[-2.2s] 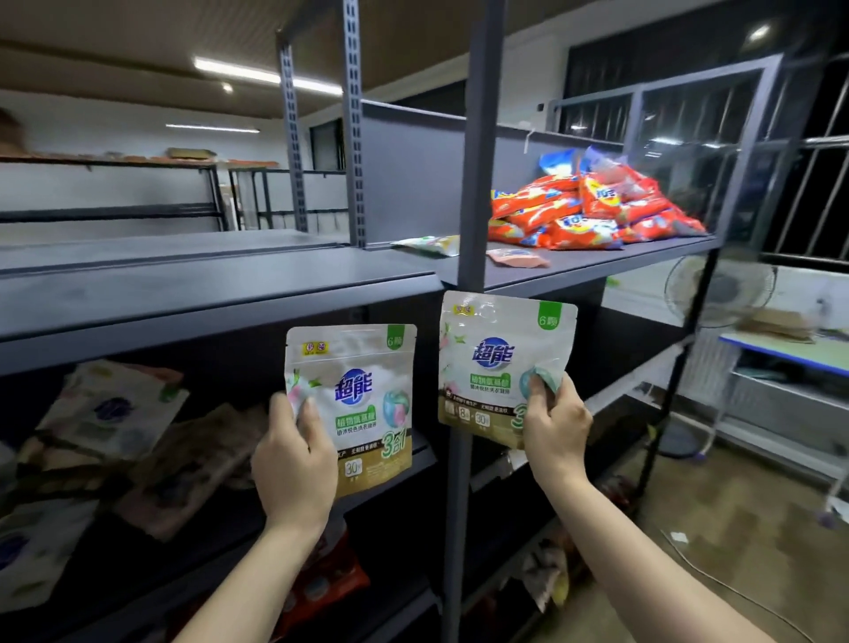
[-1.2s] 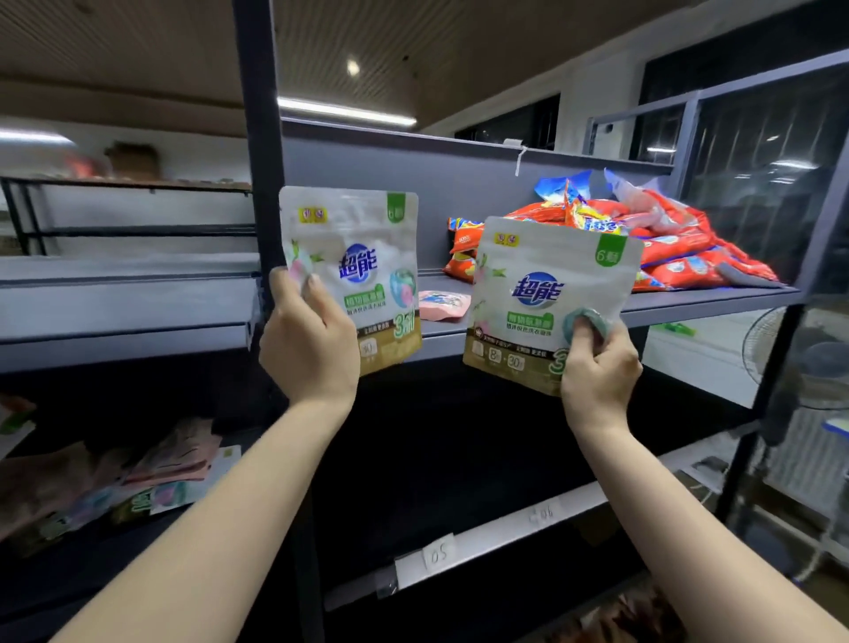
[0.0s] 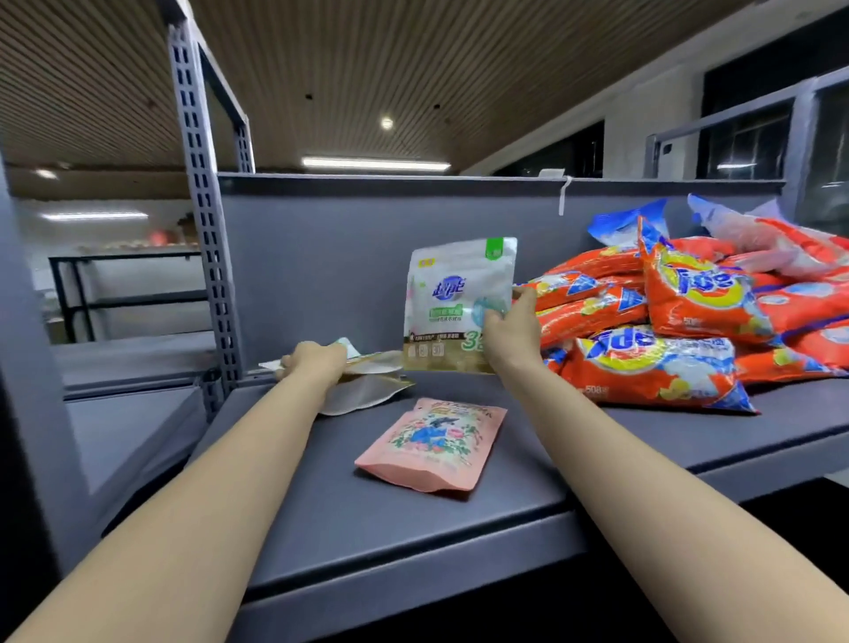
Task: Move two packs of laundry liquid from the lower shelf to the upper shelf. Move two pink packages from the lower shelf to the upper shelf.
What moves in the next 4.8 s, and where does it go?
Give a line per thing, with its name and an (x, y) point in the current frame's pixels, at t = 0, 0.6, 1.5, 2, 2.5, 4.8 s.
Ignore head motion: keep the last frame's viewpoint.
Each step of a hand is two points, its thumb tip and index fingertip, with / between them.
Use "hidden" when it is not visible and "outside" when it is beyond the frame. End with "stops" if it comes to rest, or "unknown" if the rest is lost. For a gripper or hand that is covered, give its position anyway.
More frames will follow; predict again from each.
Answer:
white laundry liquid pouch: (356, 362) (322, 365) (307, 367) stops
white laundry liquid pouch: (458, 305) (399, 370) (408, 374) stops
left hand: (333, 352)/(316, 363) (348, 366)/(304, 371) (346, 453)/(319, 454) outside unknown
right hand: (492, 314)/(499, 294) (407, 373)/(438, 365) (463, 452)/(460, 420) outside outside outside/(4, 619)

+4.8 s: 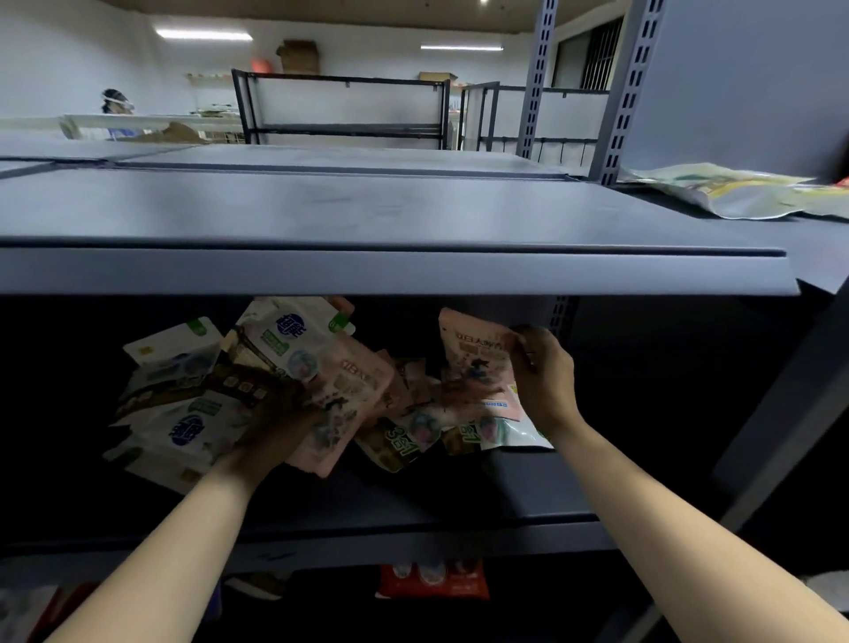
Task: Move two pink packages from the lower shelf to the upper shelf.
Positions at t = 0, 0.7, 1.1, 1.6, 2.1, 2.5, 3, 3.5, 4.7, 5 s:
pink floral pouch: (338, 402) (371, 409) (458, 410) outside outside outside (820, 266) (848, 247) stops
pink floral pouch: (478, 361) (526, 393) (640, 399) outside outside outside outside outside stops
left hand: (327, 410)/(323, 391) (343, 414)/(336, 399) (433, 433)/(428, 453) outside outside outside/(847, 163) outside outside (465, 510)/(460, 513) (401, 499)/(398, 500)
right hand: (511, 340)/(506, 335) (551, 399)/(532, 390) (662, 389)/(655, 369) outside outside outside outside outside (706, 511)/(680, 474) (601, 493)/(584, 460)

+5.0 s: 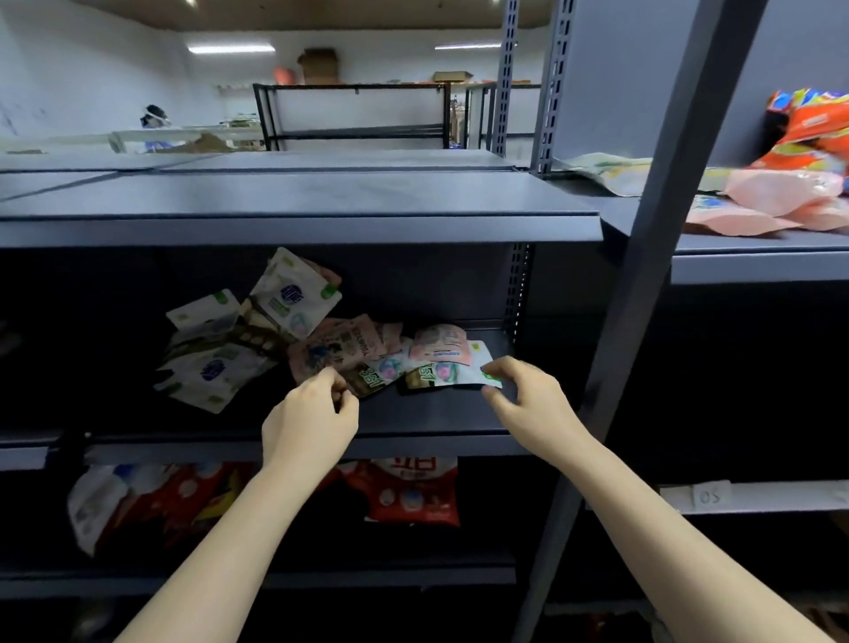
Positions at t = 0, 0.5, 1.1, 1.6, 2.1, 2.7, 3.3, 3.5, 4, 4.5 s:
pink floral pouch: (336, 347) (336, 347) (343, 343) (342, 348) (335, 332) (354, 325) (454, 333) (537, 311) (801, 161) (728, 98)
pink floral pouch: (440, 345) (440, 345) (440, 345) (435, 339) (445, 315) (474, 319) (614, 342) (765, 326) outside outside
left hand: (345, 382)/(345, 385) (338, 376)/(326, 376) (325, 356)/(323, 349) (340, 366)/(302, 332) (310, 337)/(295, 328) (321, 344)/(310, 328) (414, 340)/(407, 352) (500, 318)/(492, 337) (795, 158)/(774, 185) (737, 97)/(729, 117)
right hand: (485, 385)/(480, 367) (469, 371)/(466, 358) (446, 372)/(455, 354) (455, 348)/(454, 350) (450, 305)/(451, 302) (494, 327)/(484, 309) (635, 331)/(636, 317) (790, 315)/(800, 301) outside outside

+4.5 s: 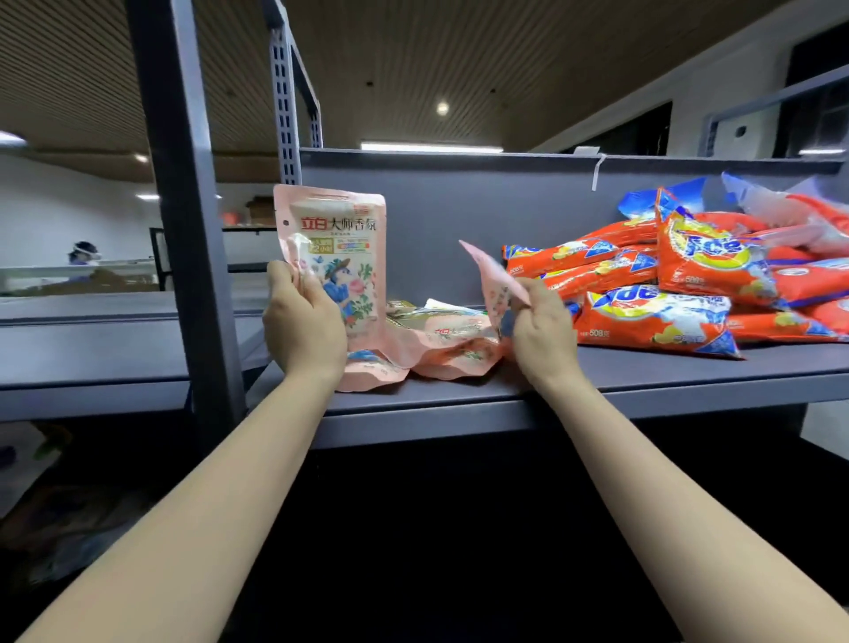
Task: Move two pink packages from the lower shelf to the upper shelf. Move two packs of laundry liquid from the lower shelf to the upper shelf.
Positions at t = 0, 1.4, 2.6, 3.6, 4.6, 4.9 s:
pink floral pouch: (334, 265) (379, 332) stops
pink floral pouch: (499, 294) (470, 337) stops
white laundry liquid pouch: (75, 555) (75, 555) (75, 555) (88, 560) (92, 583) (77, 582)
white laundry liquid pouch: (155, 547) (155, 547) (155, 547) (165, 526) (204, 507) (177, 487)
left hand: (299, 269)/(299, 286) (167, 505)/(193, 485) outside (61, 549)/(43, 534) (81, 566)/(80, 562) (46, 549)/(52, 540)
right hand: (527, 301)/(510, 283) (298, 466)/(287, 443) (135, 568)/(161, 545) (203, 537)/(206, 535) (219, 519)/(215, 507) (206, 495)/(185, 487)

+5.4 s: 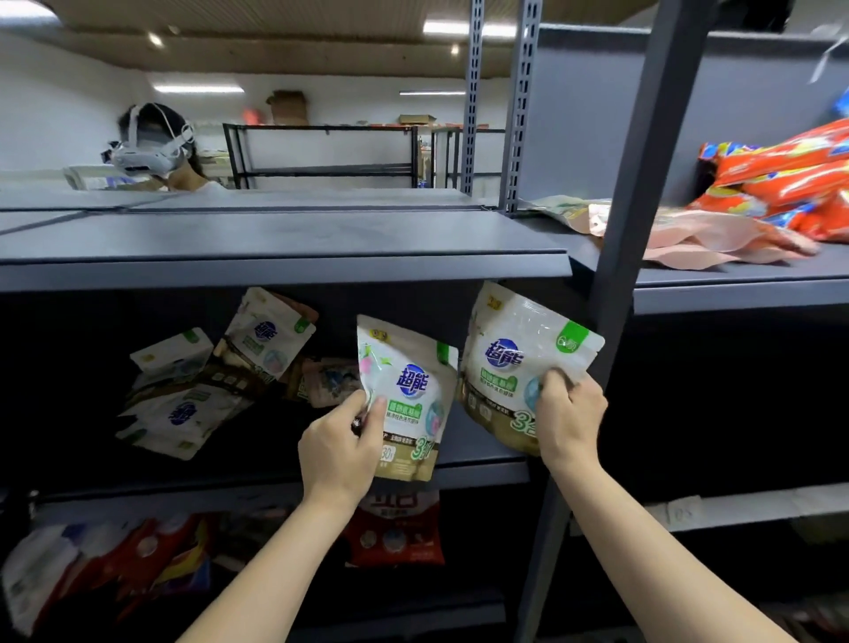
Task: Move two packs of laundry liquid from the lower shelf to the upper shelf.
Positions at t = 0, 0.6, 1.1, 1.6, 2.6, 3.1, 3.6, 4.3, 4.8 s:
white laundry liquid pouch: (405, 398) (501, 360) (762, 225) (745, 108) (599, 194) (590, 197) stops
white laundry liquid pouch: (523, 367) (735, 353) outside outside (704, 194) (696, 199) stops
left hand: (378, 395)/(372, 425) (463, 369)/(450, 433) (753, 227)/(731, 295) (752, 104)/(723, 136) (658, 174)/(605, 175) (683, 172)/(671, 181) (763, 190)/(744, 196) (500, 379)/(497, 376) (270, 451)/(272, 449)
right hand: (554, 372)/(538, 381) (797, 370)/(763, 361) outside outside (729, 209)/(709, 201) (751, 191)/(735, 182) (798, 224)/(781, 210) (619, 379)/(610, 357) (431, 444)/(422, 422)

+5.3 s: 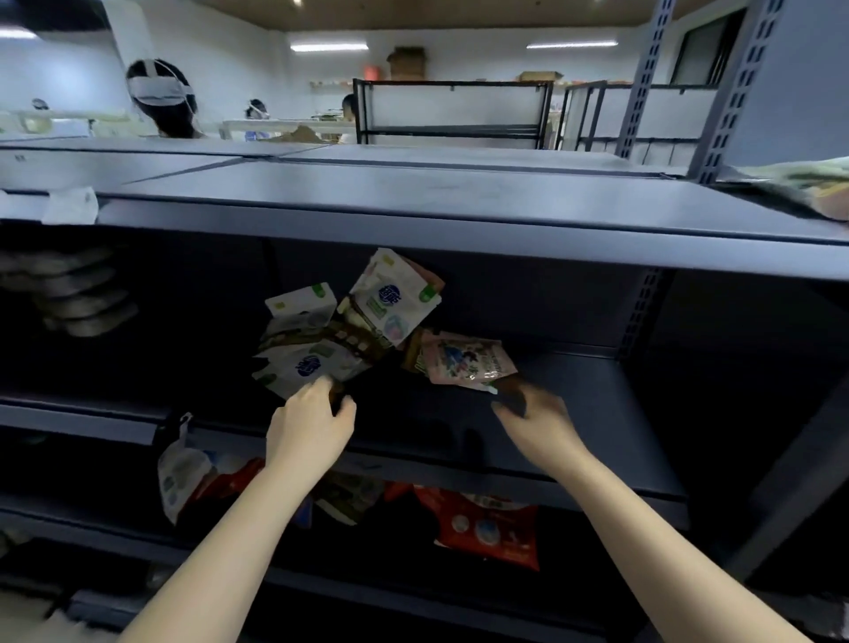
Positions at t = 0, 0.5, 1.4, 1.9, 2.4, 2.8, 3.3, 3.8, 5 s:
white laundry liquid pouch: (310, 366) (310, 366) (333, 377) (341, 364) (351, 366) (412, 417) (700, 497) outside outside
white laundry liquid pouch: (393, 298) (393, 298) (376, 310) (434, 322) (497, 353) (601, 410) outside outside outside
left hand: (347, 389)/(337, 392) (313, 386)/(299, 362) (322, 376)/(288, 356) (318, 345)/(309, 318) (324, 352)/(320, 332) (384, 390)/(383, 383) (650, 457)/(664, 463) outside outside
right hand: (494, 397)/(490, 375) (425, 365)/(433, 356) (395, 314)/(398, 318) (466, 317)/(465, 318) (540, 372)/(538, 366) (678, 464)/(670, 455) outside unknown

